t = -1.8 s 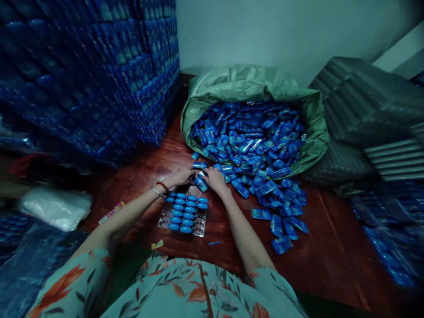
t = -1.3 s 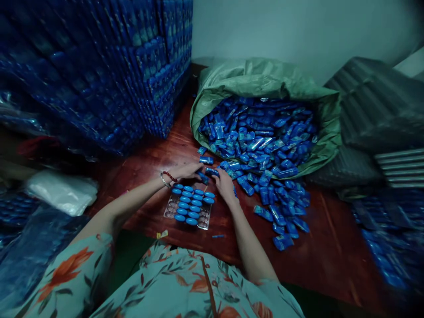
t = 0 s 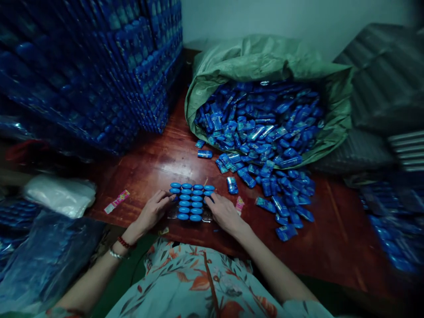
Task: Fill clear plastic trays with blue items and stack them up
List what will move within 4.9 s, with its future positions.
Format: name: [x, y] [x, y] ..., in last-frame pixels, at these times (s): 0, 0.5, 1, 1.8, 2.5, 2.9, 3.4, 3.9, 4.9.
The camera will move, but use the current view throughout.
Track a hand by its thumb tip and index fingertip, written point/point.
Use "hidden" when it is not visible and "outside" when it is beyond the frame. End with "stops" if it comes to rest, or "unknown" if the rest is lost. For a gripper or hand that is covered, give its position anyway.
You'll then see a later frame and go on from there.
small blue packaged item: hidden hidden [178, 177] [180, 166] [172, 205] [174, 200] stops
small blue packaged item: hidden hidden [210, 167] [228, 194] [207, 203] stops
small blue packaged item: [205, 154] [205, 154] [205, 154] [205, 154] [205, 154] [205, 154] [209, 151] [147, 183] [171, 211]
small blue packaged item: [232, 185] [232, 185] [232, 185] [232, 185] [232, 185] [232, 185] [239, 188] [232, 218] [210, 215]
left hand: [170, 201]/[180, 196] [171, 202]/[182, 200] [185, 177]/[186, 179] [178, 167]/[178, 165] [166, 213]/[175, 206] [166, 208]/[176, 201] [208, 156]/[212, 153] [151, 185]/[150, 174] [166, 217]/[177, 213]
right hand: [212, 204]/[204, 202] [219, 206]/[208, 193] [210, 165]/[210, 156] [229, 195]/[232, 190] [211, 213]/[204, 213] [224, 206]/[220, 195] [236, 190]/[242, 188] [236, 220]/[234, 213] [228, 201]/[225, 194]

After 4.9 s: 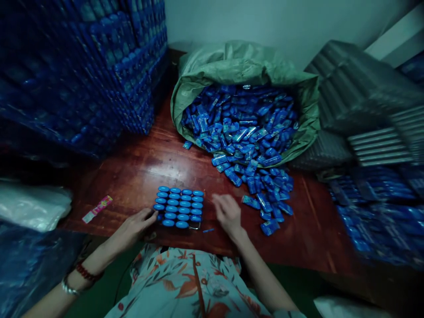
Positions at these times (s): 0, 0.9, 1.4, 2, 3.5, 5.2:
small blue packaged item: hidden [215, 163] [199, 171] [172, 164] [159, 225] hidden
small blue packaged item: hidden hidden [209, 178] [211, 181] [197, 221] hidden
left hand: [152, 222]/[164, 217] [159, 225]/[163, 217] [192, 171]/[197, 166] [175, 166]/[174, 159] [157, 232]/[167, 222] unknown
right hand: [214, 201]/[212, 194] [214, 171]/[216, 160] [209, 183]/[209, 168] [207, 186]/[208, 175] [202, 228]/[191, 225] unknown

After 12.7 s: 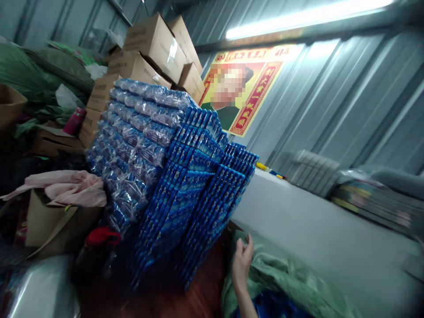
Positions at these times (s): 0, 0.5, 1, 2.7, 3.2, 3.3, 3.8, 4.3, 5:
right hand: [242, 240]/[249, 233] outside outside unknown

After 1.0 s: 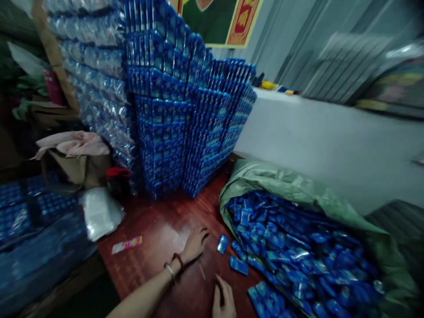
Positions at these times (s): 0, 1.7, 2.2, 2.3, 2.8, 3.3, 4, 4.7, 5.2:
bunch of nested clear plastic trays: hidden outside hidden hidden [222, 299] [226, 299] [232, 295] [231, 307] [225, 297]

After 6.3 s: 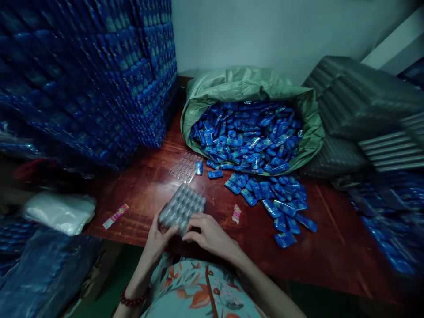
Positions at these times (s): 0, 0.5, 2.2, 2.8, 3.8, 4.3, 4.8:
bunch of nested clear plastic trays: [182, 208] [187, 209] [182, 211] [178, 213] [174, 208] [174, 213] [173, 215]
empty clear plastic tray: hidden hidden hidden hidden hidden [190, 176] [189, 165]
left hand: [177, 224]/[167, 205] [185, 220]/[173, 200] [177, 218]/[169, 204] [174, 216]/[165, 204] [171, 215]/[160, 203] [166, 216]/[158, 207] [165, 220]/[157, 210]
right hand: [182, 236]/[186, 238] [196, 221]/[195, 228] [178, 232]/[180, 231] [197, 205]/[190, 209] [185, 214]/[176, 213] [207, 184]/[198, 183] [189, 192]/[188, 190]

